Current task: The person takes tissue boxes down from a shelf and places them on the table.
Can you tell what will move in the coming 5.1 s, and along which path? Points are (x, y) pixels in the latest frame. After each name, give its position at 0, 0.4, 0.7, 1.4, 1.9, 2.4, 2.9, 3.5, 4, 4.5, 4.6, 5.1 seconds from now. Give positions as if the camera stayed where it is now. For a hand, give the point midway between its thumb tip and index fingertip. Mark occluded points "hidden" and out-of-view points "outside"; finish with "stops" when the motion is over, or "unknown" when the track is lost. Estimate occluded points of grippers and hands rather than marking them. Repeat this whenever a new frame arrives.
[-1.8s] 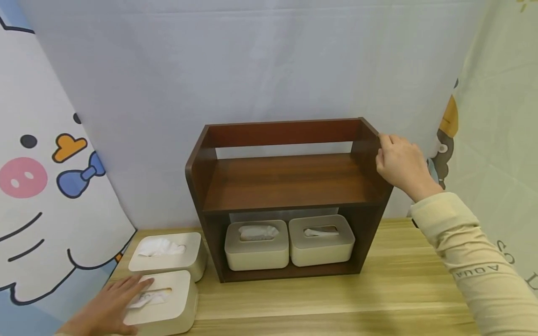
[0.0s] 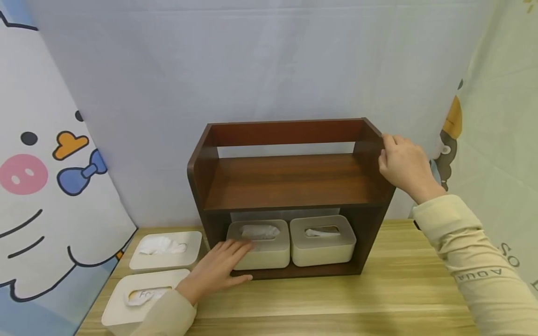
cream tissue box: (258, 244) (258, 244) (258, 244) (258, 243) (258, 244) (258, 245) (258, 246) (259, 248) (255, 256) (249, 275) (248, 280) (248, 293)
left hand: (252, 254) (257, 236) (258, 229) (256, 231) (255, 234) (256, 237) (257, 238) (257, 240) (254, 247) (249, 266) (248, 270) (247, 283)
right hand: (373, 145) (373, 145) (373, 145) (373, 145) (373, 145) (374, 145) (373, 145) (374, 145) (378, 154) (381, 163) stops

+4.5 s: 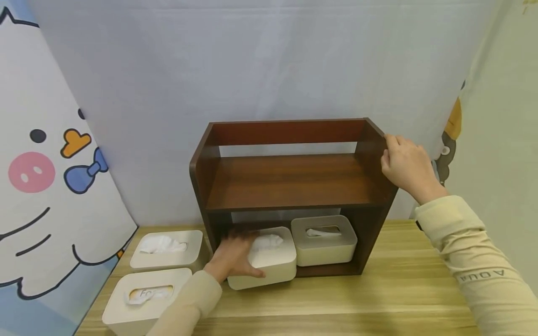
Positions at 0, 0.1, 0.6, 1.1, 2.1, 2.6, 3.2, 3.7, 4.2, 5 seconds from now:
cream tissue box: (261, 256) (261, 260) (262, 271) (259, 279) (253, 292) stops
cream tissue box: (324, 239) (324, 239) (324, 239) (324, 239) (324, 239) (324, 239) (324, 239) (324, 239) (324, 239) (323, 228)
left hand: (260, 248) (260, 252) (260, 263) unknown

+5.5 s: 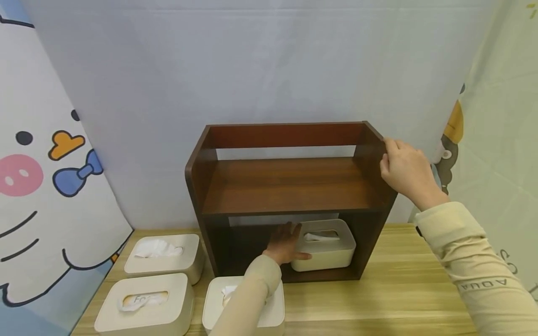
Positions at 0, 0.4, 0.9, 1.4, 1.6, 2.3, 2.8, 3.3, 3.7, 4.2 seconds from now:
cream tissue box: (322, 244) (319, 247) (319, 247) (320, 248) (320, 250) (320, 268) (324, 267) (326, 281) (334, 296) (338, 307)
left hand: (300, 236) (298, 238) (305, 239) (309, 241) (310, 243) (310, 258) (314, 258) (316, 272) (325, 286) (327, 298)
right hand: (375, 149) (375, 148) (375, 149) (376, 149) (377, 149) (382, 161) (378, 153) stops

